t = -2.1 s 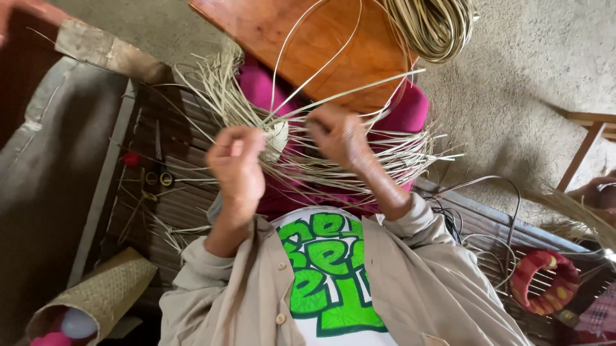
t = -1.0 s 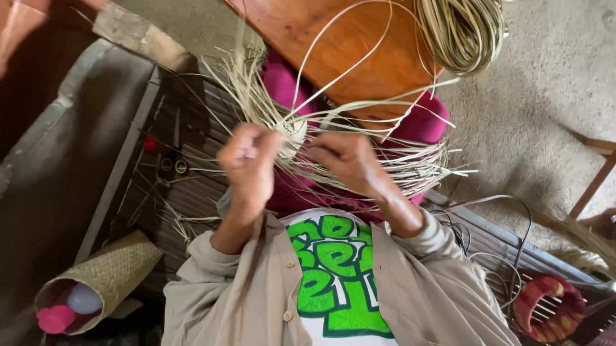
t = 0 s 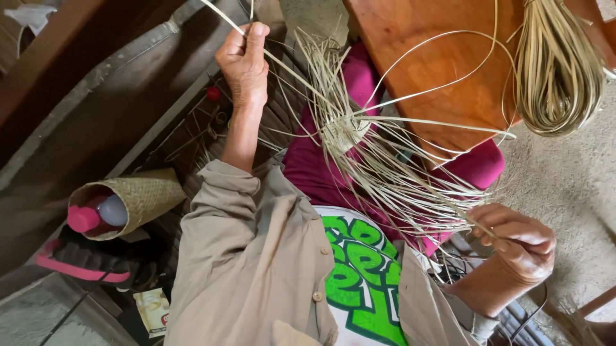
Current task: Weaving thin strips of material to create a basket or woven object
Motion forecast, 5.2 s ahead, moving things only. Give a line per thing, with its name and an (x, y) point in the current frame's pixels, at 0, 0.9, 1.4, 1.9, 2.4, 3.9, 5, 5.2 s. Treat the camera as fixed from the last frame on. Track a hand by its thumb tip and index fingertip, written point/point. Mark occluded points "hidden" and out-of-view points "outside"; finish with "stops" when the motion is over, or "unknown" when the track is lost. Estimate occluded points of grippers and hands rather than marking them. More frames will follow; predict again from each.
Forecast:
small unfinished woven basket with loose strands: (345, 133) (345, 137) (344, 135) (346, 136) (336, 139) stops
left hand: (258, 27)/(264, 27) (346, 129)/(336, 129) (325, 123)/(322, 125) (326, 125)/(324, 126) (326, 126)/(323, 127) (327, 126)/(331, 124) (332, 131)/(336, 130) (333, 127)/(338, 125)
right hand: (494, 242)/(486, 241) (370, 123)/(371, 125) (401, 149)/(399, 142) (353, 171)/(356, 148) (326, 125)/(325, 117) (337, 120)/(332, 126) (340, 113)/(338, 115) (339, 119)/(341, 124)

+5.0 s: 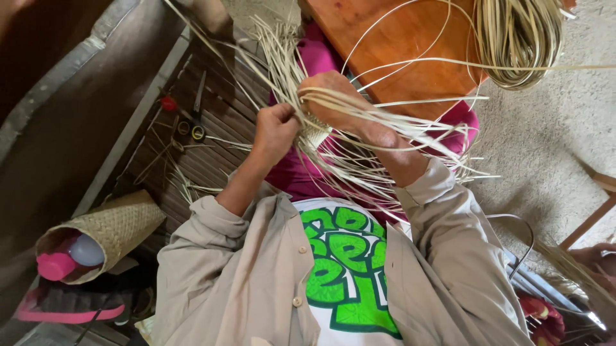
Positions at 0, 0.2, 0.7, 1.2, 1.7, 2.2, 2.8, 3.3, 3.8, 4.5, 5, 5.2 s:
small unfinished woven basket with loose strands: (312, 130) (310, 128) (315, 130) (313, 129) (312, 128) (324, 125) (326, 130) (316, 128) (321, 122) (332, 117) (343, 115) (343, 115)
single long straw strip: hidden hidden hidden hidden hidden hidden hidden hidden hidden (478, 84) (472, 74) (444, 69)
left hand: (299, 119)/(302, 118) (299, 116)/(304, 113) (302, 117)/(310, 113) (303, 116)/(310, 113) (302, 117)/(310, 113) (308, 114)/(307, 113) (320, 110)/(317, 94) (232, 46)/(235, 51) (312, 99)/(305, 95) (314, 97)/(310, 92) (315, 110)/(309, 120) (350, 129)/(351, 127)
right hand: (304, 100)/(302, 102) (303, 107)/(306, 111) (304, 102)/(301, 104) (311, 107)/(308, 110) (317, 113)/(316, 112) (417, 107)/(422, 104) (326, 159)/(331, 133) (337, 150)/(333, 157) (382, 155)/(375, 154) (511, 96)/(510, 96) (592, 191)/(577, 166) (351, 134)/(346, 127)

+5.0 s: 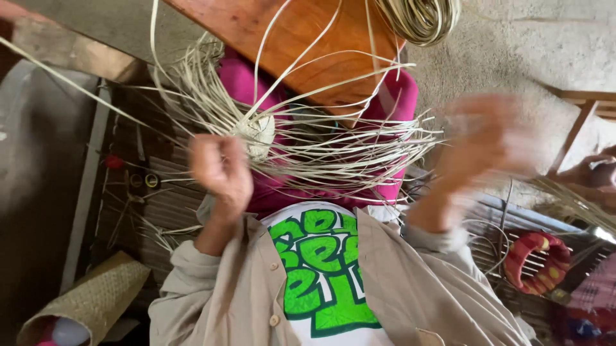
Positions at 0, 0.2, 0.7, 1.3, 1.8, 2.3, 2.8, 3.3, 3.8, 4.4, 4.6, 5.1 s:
coiled bundle of straw strips: (420, 18) (420, 18) (420, 18) (388, 27) outside outside stops
single long straw strip: (370, 53) (337, 58) (242, 67) (292, 188) (295, 191) (251, 193) (299, 203) (192, 128) (270, 27) (202, 140) (211, 123) (216, 120)
left hand: (230, 136)/(230, 146) (271, 143)/(273, 140) (197, 161)/(182, 162) (189, 185)/(189, 191) (245, 185)/(251, 181) (153, 181)/(141, 175) (262, 159)/(265, 158) (30, 214)/(39, 231) (245, 147)/(231, 143) (185, 101)/(183, 104) (136, 88)/(137, 86) (111, 82)/(103, 83)
right hand: (511, 132)/(493, 110) (275, 147)/(266, 142) (329, 97)/(325, 98) (418, 58)/(408, 55) (416, 36)/(406, 33) (498, 49)/(496, 30) (285, 130)/(278, 129) (392, 51)/(383, 55) (248, 161)/(238, 144) (300, 183)/(299, 180) (371, 182)/(361, 180) (413, 162)/(404, 165)

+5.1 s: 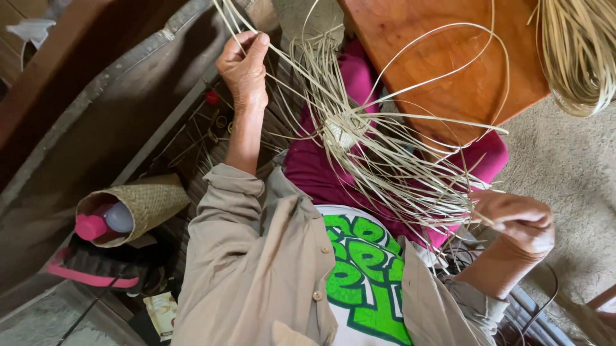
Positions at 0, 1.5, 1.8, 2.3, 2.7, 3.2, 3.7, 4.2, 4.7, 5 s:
left hand: (266, 36)/(259, 34) (320, 115)/(318, 118) (328, 122)/(328, 123) (327, 122)/(323, 122) (328, 122)/(325, 125) (334, 124)/(330, 122) (334, 124)/(330, 122) (331, 123)/(328, 124) (327, 123)/(326, 123) (326, 124)/(328, 120)
right hand: (495, 223)/(488, 221) (515, 86)/(506, 65) (330, 158)/(332, 127) (341, 158)/(358, 133) (337, 160)/(339, 127) (330, 166)/(341, 130) (329, 168)/(346, 133) (371, 152)/(393, 109) (324, 116)/(329, 119) (328, 114)/(329, 113)

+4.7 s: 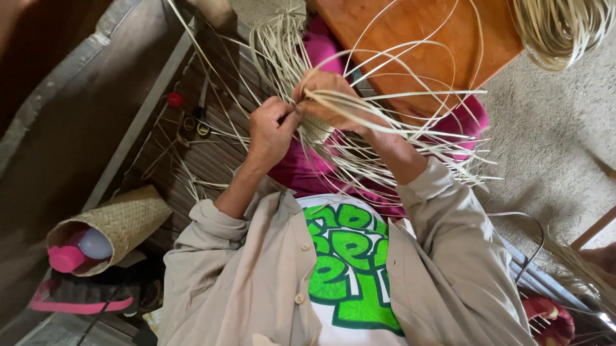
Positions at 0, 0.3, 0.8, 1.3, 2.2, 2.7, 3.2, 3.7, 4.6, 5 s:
left hand: (299, 113)/(298, 114) (298, 114)/(300, 109) (299, 113)/(305, 114) (304, 113)/(306, 114) (305, 115)/(307, 114) (303, 112)/(305, 112) (314, 114)/(311, 118) (313, 116)/(310, 116) (314, 108)/(308, 109) (316, 103)/(314, 106)
right hand: (294, 108)/(299, 110) (298, 105)/(298, 104) (304, 110)/(302, 110) (313, 107)/(305, 107) (304, 105)/(304, 113) (313, 111)/(313, 117) (316, 107)/(307, 108) (310, 108)/(313, 106) (419, 105)/(509, 66) (334, 149)/(339, 156)

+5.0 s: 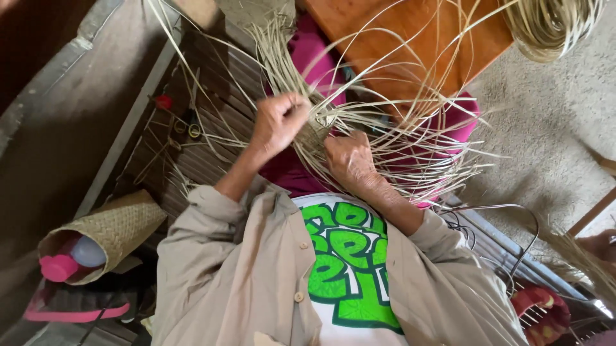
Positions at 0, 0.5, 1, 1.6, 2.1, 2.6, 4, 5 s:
coiled bundle of straw strips: (549, 26) (549, 26) (549, 26) (551, 44) (587, 42) stops
single long straw strip: hidden hidden hidden (540, 63) (486, 42) (433, 96) (321, 63) (325, 87)
left hand: (308, 102)/(306, 104) (286, 95)/(278, 104) (299, 102)/(294, 104) (303, 98)/(286, 117) (304, 98)/(275, 120) (325, 110)/(318, 112) (205, 103)/(205, 82) (225, 90)/(216, 89)
right hand: (328, 147)/(333, 154) (320, 144)/(326, 148) (461, 131)/(464, 140) (537, 62)/(532, 62) (470, 74)/(477, 71) (599, 131)/outside outside (436, 87)/(429, 88)

